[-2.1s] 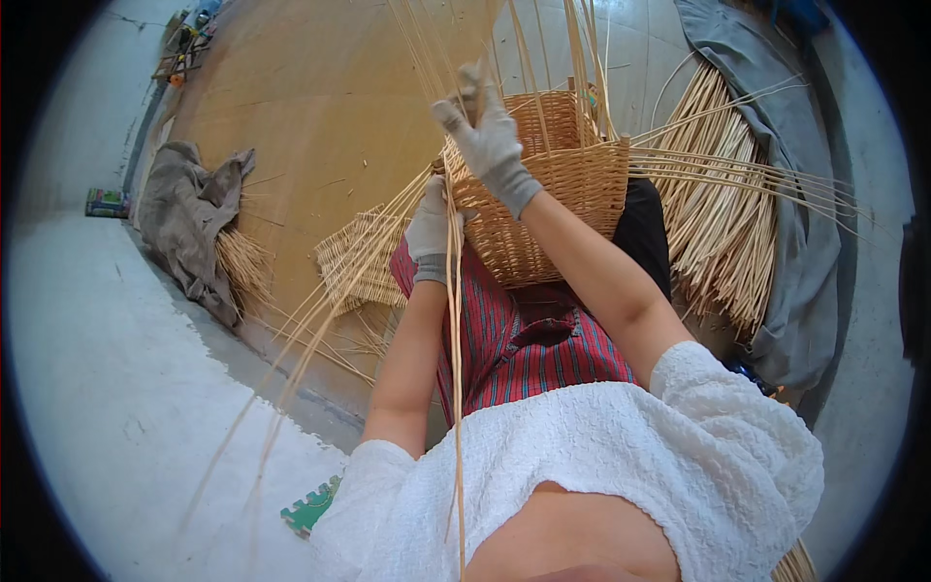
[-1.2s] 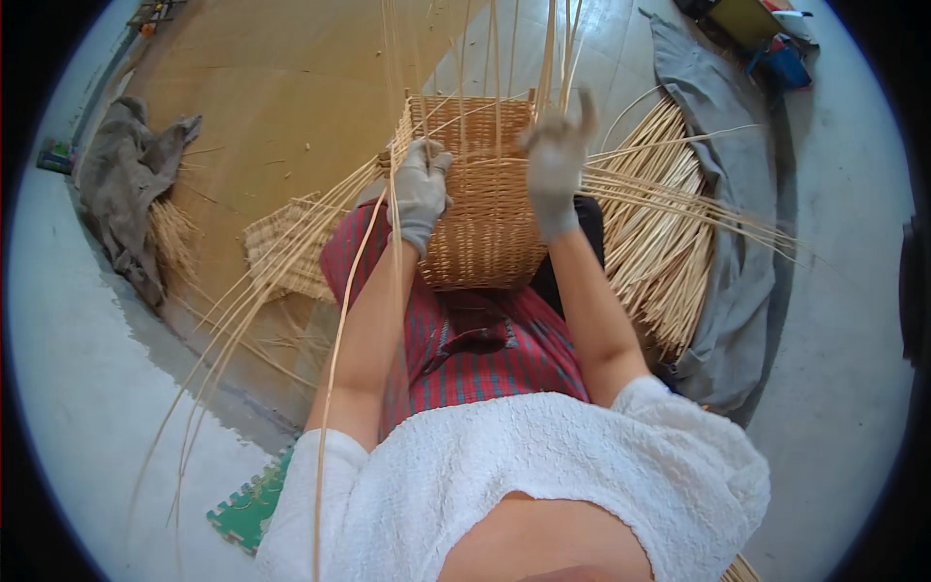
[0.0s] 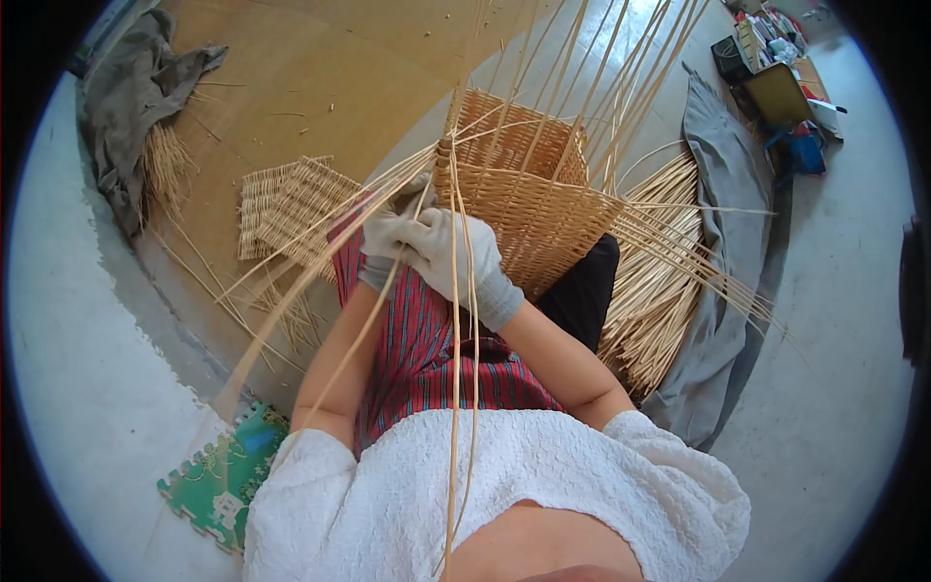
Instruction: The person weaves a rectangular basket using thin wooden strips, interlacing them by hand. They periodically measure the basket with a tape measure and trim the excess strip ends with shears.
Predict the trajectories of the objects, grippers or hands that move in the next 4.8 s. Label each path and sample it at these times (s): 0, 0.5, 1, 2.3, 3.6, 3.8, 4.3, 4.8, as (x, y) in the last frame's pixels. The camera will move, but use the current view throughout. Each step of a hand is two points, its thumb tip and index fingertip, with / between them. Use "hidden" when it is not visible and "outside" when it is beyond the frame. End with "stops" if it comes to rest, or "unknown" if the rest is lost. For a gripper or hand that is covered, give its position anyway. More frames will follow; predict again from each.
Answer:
left hand: (424, 201)/(413, 171) (448, 167)/(455, 140) (515, 213)/(518, 168) (424, 172)/(412, 169) (539, 209)/(568, 176) (525, 216)/(545, 181) (570, 206)/(599, 189) (453, 175)/(444, 166)
right hand: (401, 248)/(402, 231) (505, 109)/(523, 75) (586, 185)/(588, 176) (408, 258)/(393, 239) (646, 233)/(649, 216) (648, 215)/(648, 201) (634, 229)/(634, 217) (527, 240)/(523, 230)

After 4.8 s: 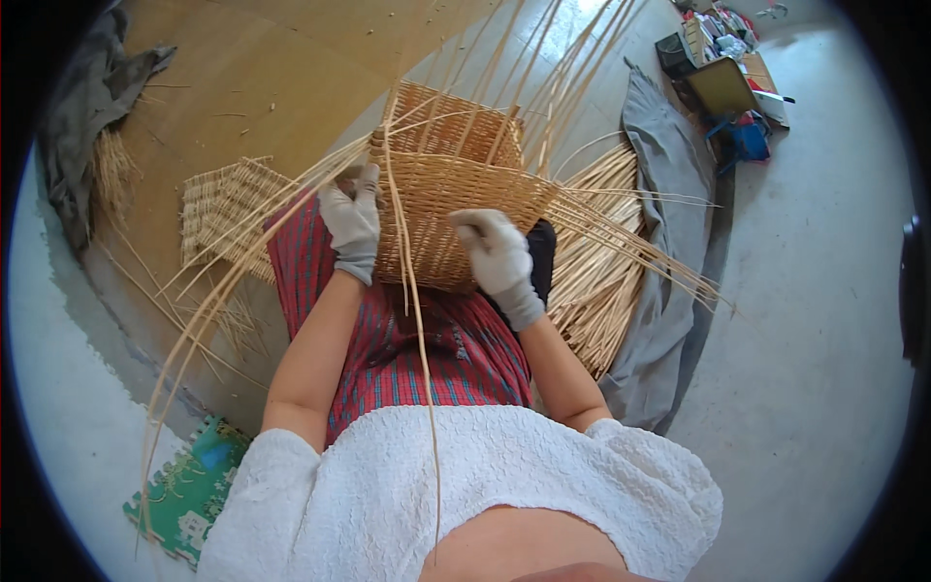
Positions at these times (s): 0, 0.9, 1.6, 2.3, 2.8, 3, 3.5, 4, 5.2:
left hand: (385, 167)/(377, 158) (399, 147)/(389, 135) (392, 148)/(370, 133) (431, 187)/(455, 152) (501, 198)/(522, 174) (416, 203)/(421, 170) (359, 185)/(359, 146) (370, 188)/(360, 155) (492, 172)/(489, 163)
right hand: (461, 228)/(456, 218) (432, 114)/(434, 75) (499, 152)/(505, 135) (540, 134)/(576, 109) (574, 177)/(586, 167) (471, 145)/(477, 121) (408, 79)/(435, 80) (456, 126)/(447, 108) (525, 173)/(536, 162)

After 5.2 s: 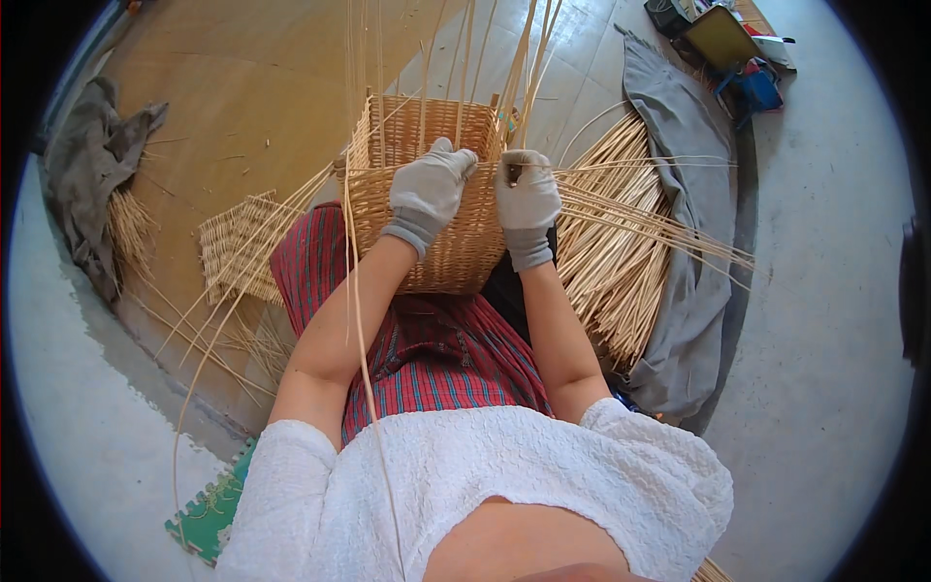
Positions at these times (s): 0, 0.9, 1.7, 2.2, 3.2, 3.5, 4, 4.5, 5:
rectangular wicker basket: (429, 196) (436, 194) (428, 188) (437, 195) (425, 192) (430, 190) (417, 188) (422, 178) (423, 177)
left hand: (472, 170)/(468, 161) (472, 184)/(478, 154) (344, 186)/(345, 161) (356, 173)/(344, 159) (478, 201)/(483, 166) (350, 177)/(332, 174) (406, 206)/(402, 171) (386, 228)/(384, 211) (393, 224)/(390, 198)
right hand: (507, 165)/(515, 151) (470, 269)/(457, 257) (363, 253)/(346, 239) (395, 109)/(429, 61) (549, 146)/(573, 123) (380, 247)/(369, 236) (434, 160)/(436, 132) (402, 261)/(387, 240) (397, 236)/(379, 213)

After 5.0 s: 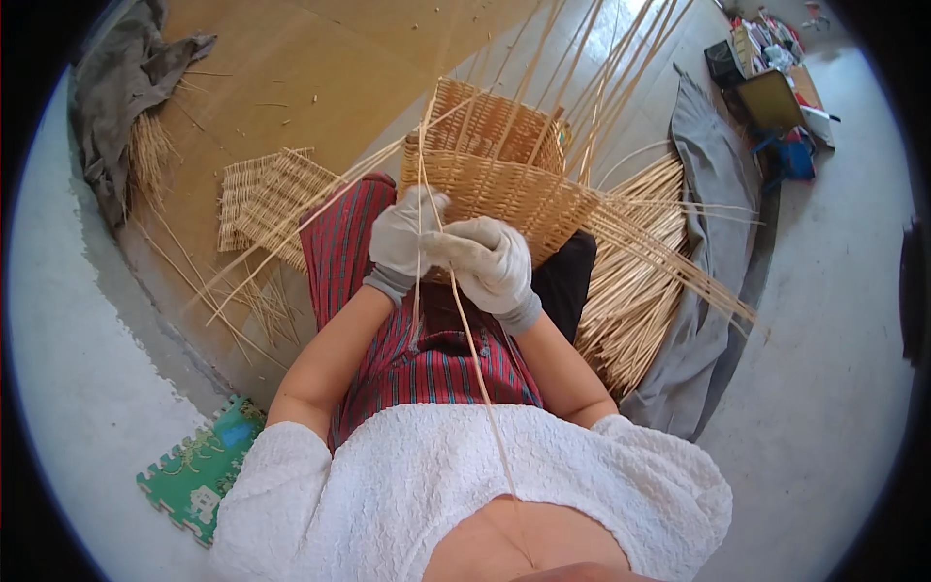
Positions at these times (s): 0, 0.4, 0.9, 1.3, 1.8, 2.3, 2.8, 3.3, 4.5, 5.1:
rectangular wicker basket: (492, 178) (488, 192) (482, 194) (476, 191) (472, 186) (479, 192) (481, 190) (490, 191) (496, 194) (484, 192)
left hand: (450, 216)/(454, 190) (464, 203)/(478, 147) (527, 212)/(545, 166) (519, 195)/(533, 166) (447, 167)/(430, 129) (448, 143)/(437, 139) (511, 205)/(519, 147) (452, 199)/(441, 163) (437, 195)/(461, 165) (476, 166)/(490, 157)
right hand: (463, 232)/(456, 206) (512, 128)/(528, 100) (582, 155)/(585, 135) (551, 230)/(558, 210) (500, 196)/(499, 186) (509, 119)/(545, 82) (556, 135)/(569, 113) (556, 186)/(566, 148) (558, 145)/(542, 131) (569, 198)/(576, 158)

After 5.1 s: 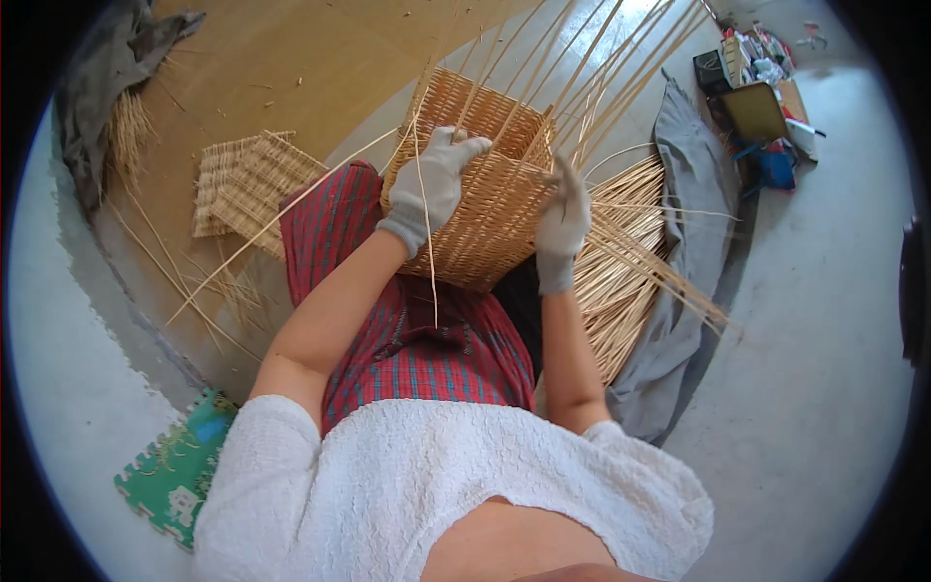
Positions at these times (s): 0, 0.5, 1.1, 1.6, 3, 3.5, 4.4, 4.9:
rectangular wicker basket: (473, 182) (482, 167) (467, 180) (461, 182) (469, 176) (464, 171) (456, 184) (459, 159)
left hand: (466, 155)/(481, 147) (410, 145)/(403, 120) (434, 129)/(423, 119) (430, 148)/(411, 126) (456, 179)/(467, 142) (431, 157)/(417, 120) (433, 131)/(427, 118) (435, 56)/(442, 44)
right hand: (558, 193)/(569, 154) (369, 206)/(369, 174) (490, 73)/(526, 26) (460, 207)/(458, 176) (540, 167)/(529, 162) (442, 154)/(439, 122) (481, 103)/(480, 86) (600, 269)/(599, 257)

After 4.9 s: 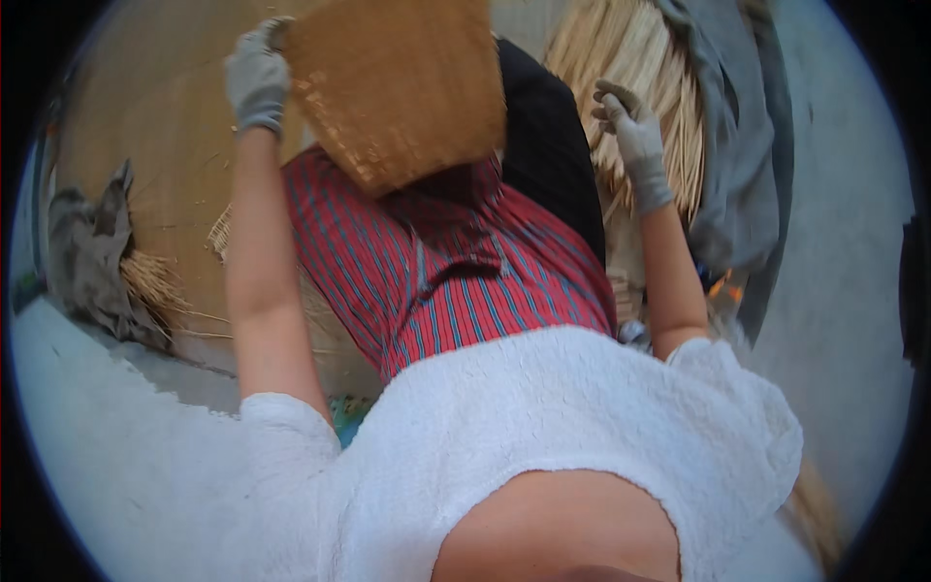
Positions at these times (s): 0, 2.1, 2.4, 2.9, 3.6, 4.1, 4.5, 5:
rectangular wicker basket: (400, 80) (389, 67) (392, 58) (392, 58) (392, 58) (392, 58) (397, 54) (393, 42)
red-handled shears: hidden hidden hidden (615, 201) (561, 147) (560, 21) (495, 45) (488, 16)
blue tape measure: hidden hidden hidden hidden hidden (428, 174) (390, 93) (433, 168)
left hand: (286, 32)/(284, 19) (417, 118)/(432, 123) (459, 159)/(442, 139) (463, 163)/(451, 149) (516, 182)/(497, 122) (423, 152)/(442, 166) (360, 48)/(393, 62) (413, 135)/(417, 139)
right hand: (608, 98)/(599, 85) (570, 164)/(573, 160) (540, 219)/(546, 219) (651, 187)/(643, 201) (530, 180)/(522, 171) (513, 30)/(510, 34) (472, 64)/(481, 47) (466, 38)/(482, 27)

